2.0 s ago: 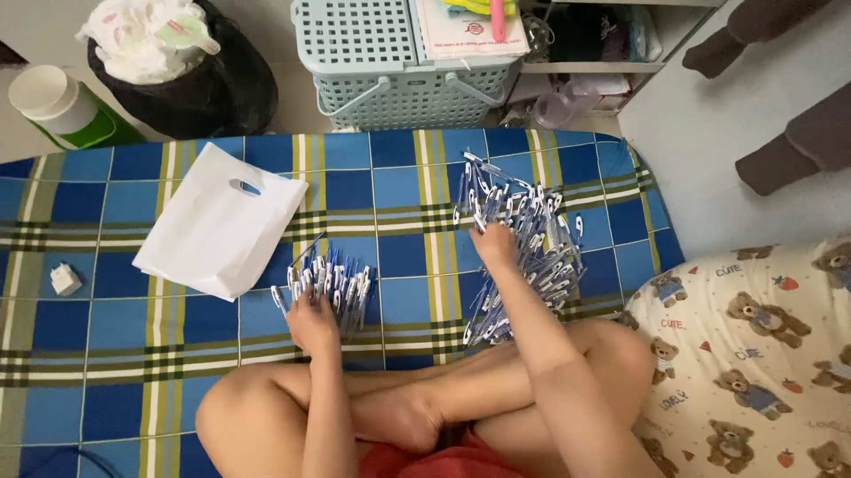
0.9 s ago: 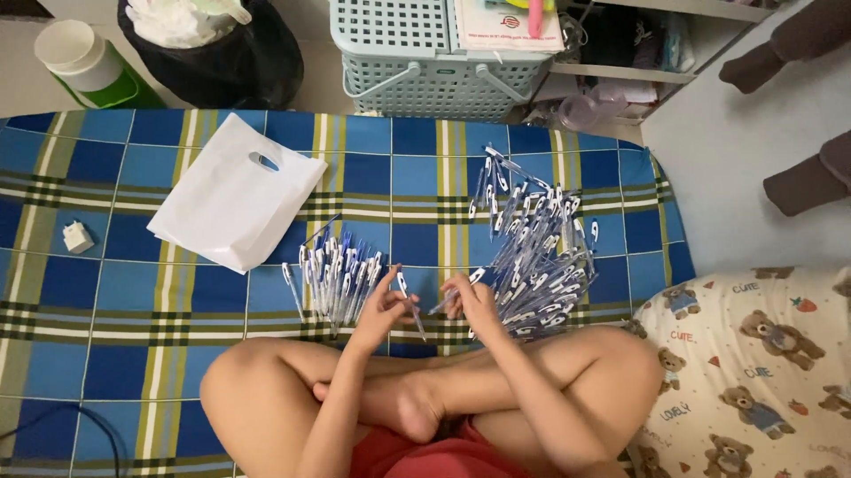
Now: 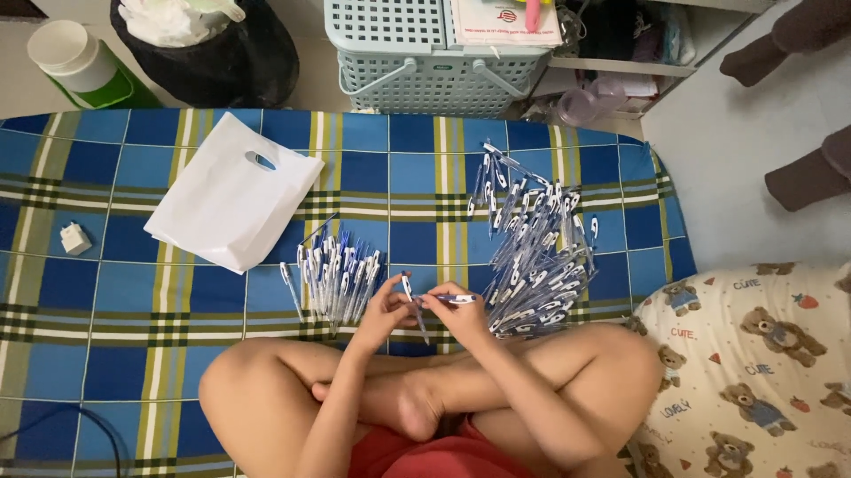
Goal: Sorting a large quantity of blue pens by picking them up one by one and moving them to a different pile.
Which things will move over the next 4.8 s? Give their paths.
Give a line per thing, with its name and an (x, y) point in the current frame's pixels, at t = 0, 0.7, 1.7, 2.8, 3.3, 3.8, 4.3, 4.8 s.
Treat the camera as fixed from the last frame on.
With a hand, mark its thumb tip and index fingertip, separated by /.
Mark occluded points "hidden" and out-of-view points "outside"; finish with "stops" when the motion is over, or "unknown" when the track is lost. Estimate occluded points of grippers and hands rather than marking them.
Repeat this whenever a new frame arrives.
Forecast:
blue pen with white clip: (414, 305) (412, 312) (417, 306) (419, 296) (358, 277) hidden hidden hidden
blue pen with white clip: (448, 299) (460, 277) (460, 280) (449, 285) (486, 237) hidden hidden hidden
blue pen with white clip: hidden hidden hidden hidden hidden (495, 222) (452, 268) (450, 286)
left hand: (417, 305)/(410, 273) (414, 311)/(421, 285) (417, 312)/(420, 302) (426, 301)/(428, 299) (367, 283)/(367, 281) (322, 286)/(312, 273) (411, 290)/(400, 269) (417, 296)/(420, 284)
right hand: (424, 294)/(428, 293) (447, 281)/(434, 275) (442, 273)/(436, 282) (431, 274)/(431, 297) (465, 240)/(473, 246) (486, 232)/(497, 236) (446, 296)/(458, 301) (432, 288)/(440, 296)

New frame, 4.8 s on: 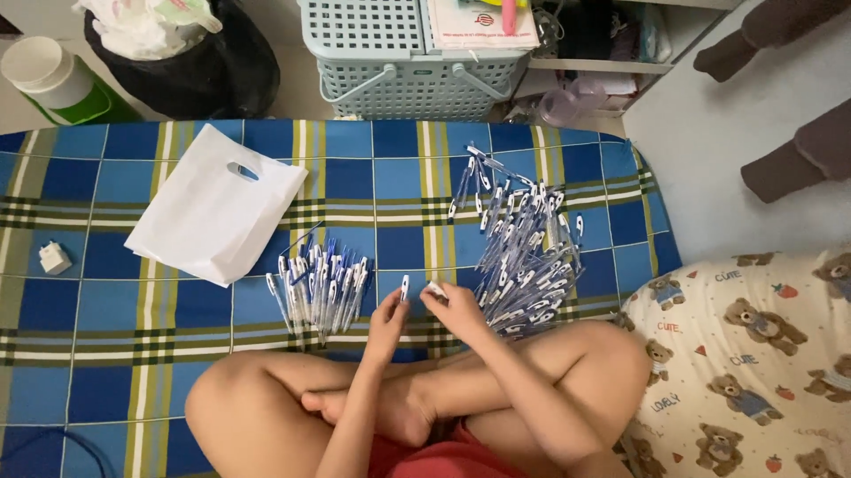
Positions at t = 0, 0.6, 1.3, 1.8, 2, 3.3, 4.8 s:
blue pen with white clip: (403, 297) (402, 301) (404, 301) (407, 296) (405, 295) (417, 311) (385, 303)
blue pen with white clip: (437, 291) (451, 283) (443, 299) (424, 317) (429, 318) (434, 285) (423, 324)
left hand: (405, 302)/(408, 290) (400, 294)/(415, 286) (404, 304)/(414, 286) (407, 306)/(417, 288) (404, 301)/(415, 287) (416, 309)/(425, 316) (375, 290)/(384, 279)
right hand: (420, 294)/(429, 302) (428, 283)/(432, 282) (420, 293)/(422, 295) (409, 306)/(411, 308) (410, 307)/(410, 309) (430, 290)/(432, 290) (407, 333)/(403, 322)

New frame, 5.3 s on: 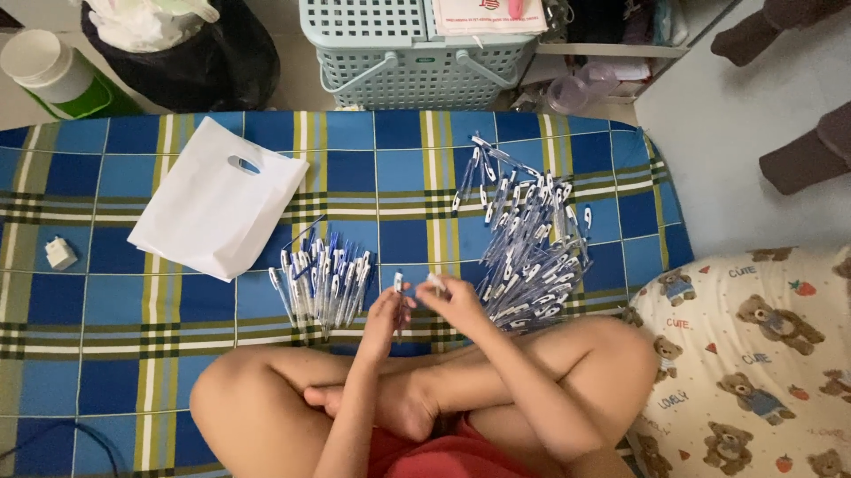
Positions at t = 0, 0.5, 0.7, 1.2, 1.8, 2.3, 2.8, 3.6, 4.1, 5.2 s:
blue pen with white clip: (437, 285) (474, 265) (446, 274) (431, 282) (436, 277) (444, 275) (437, 264) hidden hidden hidden
blue pen with white clip: hidden hidden hidden hidden hidden hidden hidden hidden (395, 295) (407, 307)
blue pen with white clip: hidden hidden hidden hidden hidden hidden hidden (490, 232) (421, 295) (434, 303)
left hand: (398, 289)/(411, 283) (412, 303)/(427, 299) (405, 308)/(406, 310) (385, 310)/(387, 314) (394, 308)/(399, 311) (407, 298)/(409, 299) (409, 299)/(409, 306) (324, 277)/(306, 263) (399, 292)/(382, 272) (411, 301)/(404, 272)
right hand: (418, 292)/(421, 292) (480, 246)/(475, 245) (433, 269)/(420, 281) (411, 286)/(410, 298) (419, 286)/(419, 291) (429, 274)/(427, 267) (422, 270)/(433, 262) (472, 254)/(482, 260) (417, 300)/(417, 304) (409, 296)/(414, 296)

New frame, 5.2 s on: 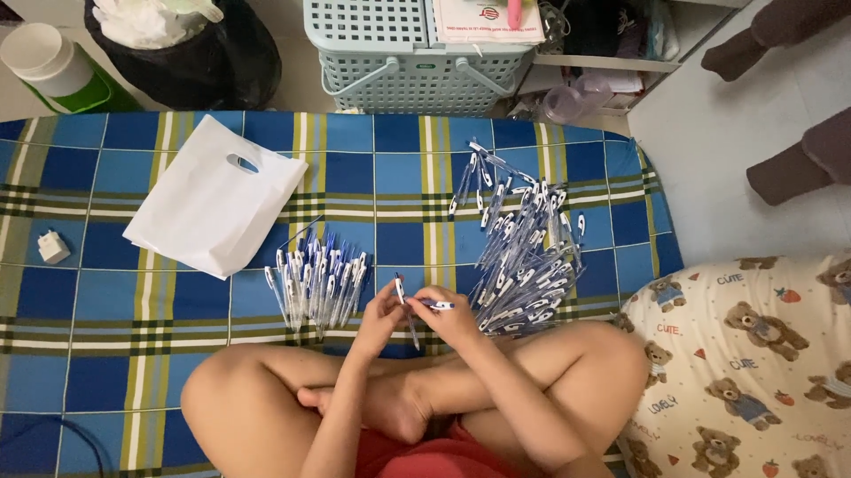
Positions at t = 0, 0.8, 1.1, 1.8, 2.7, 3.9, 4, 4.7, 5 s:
blue pen with white clip: (433, 305) (444, 279) (467, 278) (456, 277) (435, 283) hidden hidden hidden hidden
blue pen with white clip: hidden hidden hidden hidden hidden hidden hidden (396, 306) (384, 288)
blue pen with white clip: hidden hidden hidden hidden hidden (497, 213) (498, 214) (465, 267) (415, 322)
left hand: (409, 304)/(403, 275) (413, 312)/(424, 294) (411, 316)/(426, 305) (402, 309)/(401, 289) (418, 304)/(418, 303) (317, 282)/(295, 268) (319, 283)/(295, 266) (408, 298)/(398, 281) (401, 293)/(388, 277)
right hand: (409, 298)/(413, 298) (420, 279)/(422, 285) (463, 259)/(456, 258) (441, 267)/(433, 275) (414, 271)/(408, 299) (483, 228)/(491, 236) (484, 227)/(491, 236) (447, 286)/(455, 292) (409, 331)/(420, 328)

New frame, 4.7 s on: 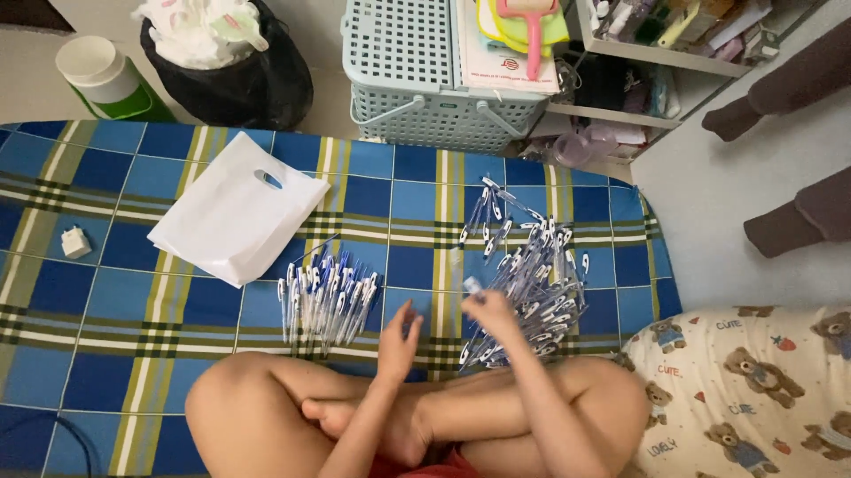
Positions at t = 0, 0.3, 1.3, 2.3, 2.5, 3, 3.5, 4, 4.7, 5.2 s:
blue pen with white clip: (406, 323) (395, 304) (420, 326) (426, 328) (424, 327) (425, 325) (421, 307) (421, 316) (416, 315) (370, 292)
blue pen with white clip: (475, 289) (424, 339) (457, 310) (454, 300) (454, 301) (465, 293) (445, 303) (464, 299) (447, 306) (466, 275)
left hand: (418, 315)/(409, 298) (412, 310)/(399, 294) (420, 320)/(420, 298) (426, 323)/(440, 320) (425, 323)/(437, 320) (424, 323)/(437, 320) (407, 315)/(407, 320) (416, 322)/(412, 323) (413, 322)/(414, 323) (380, 303)/(380, 306)
right hand: (456, 306)/(463, 313) (418, 347)/(428, 346) (432, 310)/(439, 312) (434, 301)/(439, 306) (426, 307)/(435, 309) (446, 287)/(446, 299) (431, 299)/(422, 311) (444, 295)/(434, 293) (429, 294)/(430, 324) (440, 272)/(449, 287)

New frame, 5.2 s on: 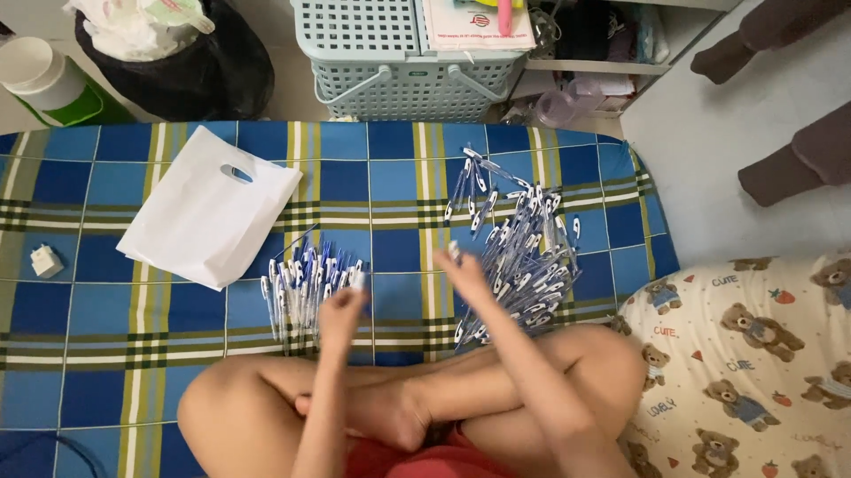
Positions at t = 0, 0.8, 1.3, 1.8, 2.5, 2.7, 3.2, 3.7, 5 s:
blue pen with white clip: hidden hidden (392, 297) (401, 309) (401, 306) (398, 305) (410, 320) (409, 320) (371, 303)
blue pen with white clip: hidden (477, 236) (412, 336) (440, 292) (424, 315) (432, 309) (435, 283) (440, 282) (451, 277)
left hand: (368, 293)/(369, 295) (305, 294)/(292, 281) (397, 297)/(384, 283) (406, 310)/(390, 286) (405, 306)/(389, 287) (402, 308)/(389, 287) (418, 317)/(418, 306) (421, 319)/(419, 303) (371, 315)/(377, 304)
right hand: (427, 254)/(439, 268) (467, 246)/(483, 260) (406, 340)/(418, 331) (417, 293)/(422, 293) (404, 308)/(406, 308) (405, 308)/(411, 305) (411, 285)/(415, 290) (413, 285)/(418, 292) (438, 272)/(431, 281)

